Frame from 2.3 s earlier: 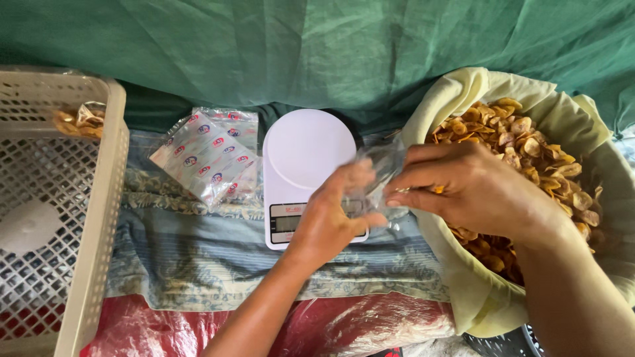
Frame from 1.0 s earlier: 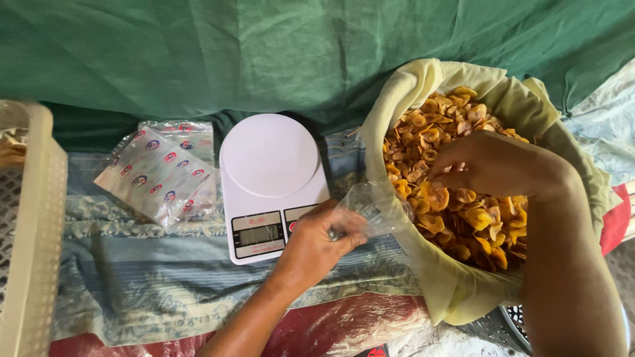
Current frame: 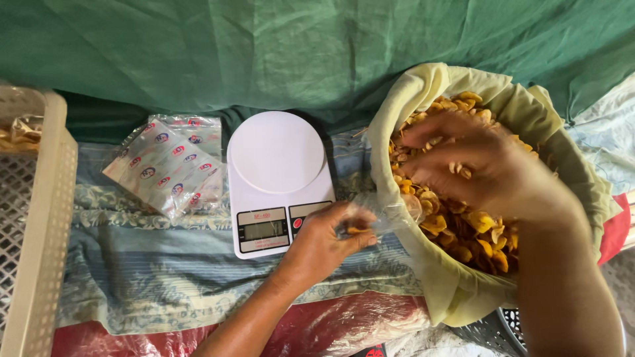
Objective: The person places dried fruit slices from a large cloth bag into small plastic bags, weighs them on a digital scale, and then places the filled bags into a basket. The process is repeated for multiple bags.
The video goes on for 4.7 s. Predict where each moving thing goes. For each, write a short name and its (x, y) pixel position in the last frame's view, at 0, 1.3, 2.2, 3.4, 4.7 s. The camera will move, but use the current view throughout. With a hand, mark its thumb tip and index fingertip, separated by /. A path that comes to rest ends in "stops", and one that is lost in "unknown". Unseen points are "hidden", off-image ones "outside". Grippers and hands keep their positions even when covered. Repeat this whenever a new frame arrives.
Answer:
small clear plastic bag: (382, 214) (373, 225) (379, 211) (363, 216) (381, 198)
left hand: (376, 242)/(370, 221) (371, 230)/(371, 227) (365, 233)/(369, 215) (374, 242)/(374, 225) (372, 230)/(375, 216)
right hand: (416, 187)/(408, 174) (400, 233)/(390, 222) (438, 198)/(445, 185) (381, 209)/(367, 198) (447, 189)/(446, 176)

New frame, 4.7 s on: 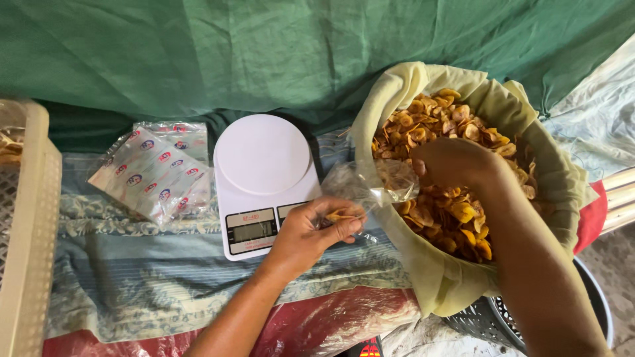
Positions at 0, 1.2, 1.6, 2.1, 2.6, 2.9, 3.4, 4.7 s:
small clear plastic bag: (362, 192) (362, 195) (355, 206) (354, 203) (356, 201) (353, 194) (367, 201) (359, 210)
left hand: (355, 225)/(358, 211) (352, 228)/(355, 214) (354, 225)/(357, 210) (338, 208)/(351, 201) (341, 217)/(342, 191) (346, 220)/(343, 188) (350, 226)/(355, 206) (354, 237)/(354, 203)
right hand: (427, 181)/(425, 169) (445, 174)/(438, 160) (374, 195)/(362, 185) (367, 204)/(366, 196) (382, 210)/(353, 205) (381, 195)/(361, 185) (396, 161)/(383, 145) (361, 208)/(334, 196)

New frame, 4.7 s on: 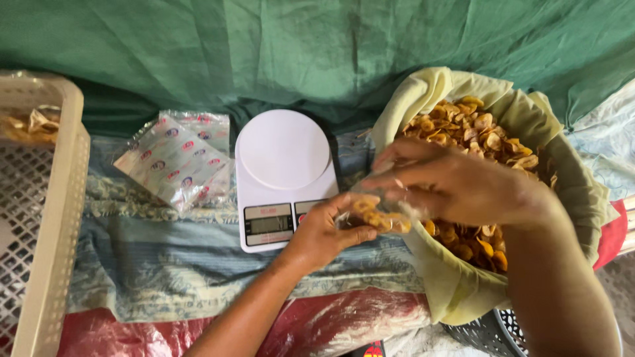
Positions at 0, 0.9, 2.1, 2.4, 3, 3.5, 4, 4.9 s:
small clear plastic bag: (382, 209) (384, 202) (394, 195) (393, 198) (382, 210) (381, 211) (377, 186) (381, 196)
left hand: (373, 236)/(375, 204) (373, 232)/(378, 210) (377, 231)/(379, 213) (375, 233)/(378, 216) (376, 237)/(378, 210) (375, 237)/(383, 216) (376, 225)/(377, 210) (376, 231)/(376, 213)
right hand: (387, 206)/(362, 192) (447, 137)/(444, 128) (447, 153)/(451, 145) (469, 138)/(462, 126) (390, 208)/(369, 194) (418, 185)/(405, 171) (445, 176)/(443, 162) (433, 191)/(438, 183)

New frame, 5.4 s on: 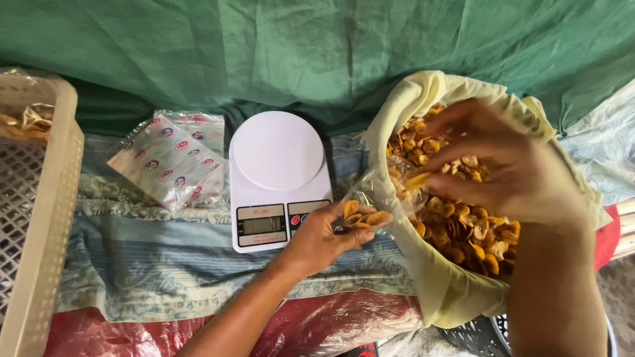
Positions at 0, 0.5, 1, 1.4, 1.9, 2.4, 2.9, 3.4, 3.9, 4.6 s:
small clear plastic bag: (379, 200) (374, 210) (381, 199) (390, 205) (384, 203) (375, 204) (363, 177) (381, 196) (382, 201) (377, 205)
left hand: (371, 236)/(371, 213) (371, 239)/(367, 210) (370, 229)/(367, 216) (368, 227)/(369, 206) (369, 228)/(368, 211) (367, 224)/(367, 208) (353, 207)/(354, 187) (370, 224)/(370, 205) (370, 227)/(369, 210) (369, 232)/(368, 201)
right hand: (431, 187)/(430, 170) (379, 213)/(360, 200) (417, 162)/(405, 150) (440, 182)/(444, 180) (450, 164)/(447, 152) (412, 187)/(407, 173) (409, 154)/(408, 142) (434, 175)/(439, 168) (477, 166)/(479, 145) (398, 201)/(380, 184)

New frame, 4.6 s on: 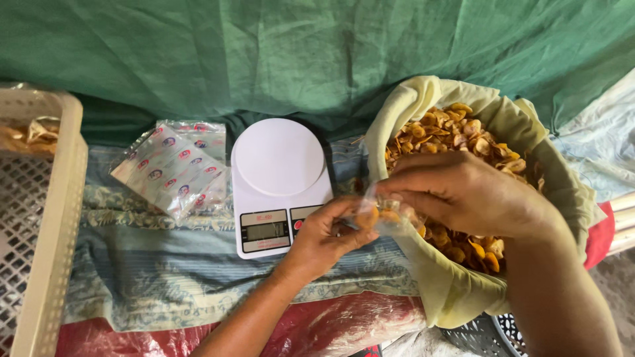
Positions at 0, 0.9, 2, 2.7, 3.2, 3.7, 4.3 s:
small clear plastic bag: (379, 209) (369, 194) (373, 195) (372, 207) (374, 213) (367, 201) (377, 207)
right hand: (400, 205)/(382, 189) (428, 183)/(431, 178) (440, 179)/(432, 172) (399, 200)/(384, 180) (405, 203)/(385, 187) (405, 190)/(407, 183) (446, 191)/(436, 175)

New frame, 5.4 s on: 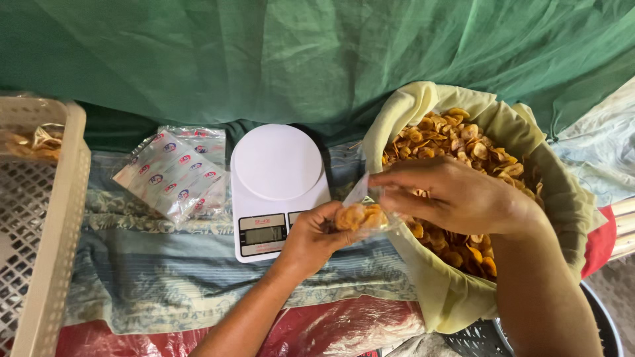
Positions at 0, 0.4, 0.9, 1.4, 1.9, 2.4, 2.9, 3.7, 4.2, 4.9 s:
small clear plastic bag: (367, 209) (362, 208) (366, 208) (367, 203) (373, 219) (380, 213) (383, 213) (369, 204) (367, 214) (370, 215)
golden dried fruit slice: hidden hidden hidden (415, 183) (384, 219) (378, 223) (379, 224) (370, 214) hidden hidden
left hand: (362, 236)/(361, 217) (370, 245)/(365, 209) (373, 243)/(363, 214) (371, 241)/(364, 213) (375, 247)/(370, 217) (373, 242)/(369, 215) (375, 240)/(369, 215) (367, 232)/(363, 210) (373, 240)/(365, 215) (376, 241)/(375, 210)
right hand: (394, 206)/(372, 183) (368, 226)/(363, 207) (408, 213)/(394, 188) (428, 186)/(423, 179) (415, 216)/(391, 206) (456, 244)/(454, 182) (442, 183)/(435, 155) (439, 179)/(432, 167) (391, 214)/(387, 203) (396, 201)/(378, 184)

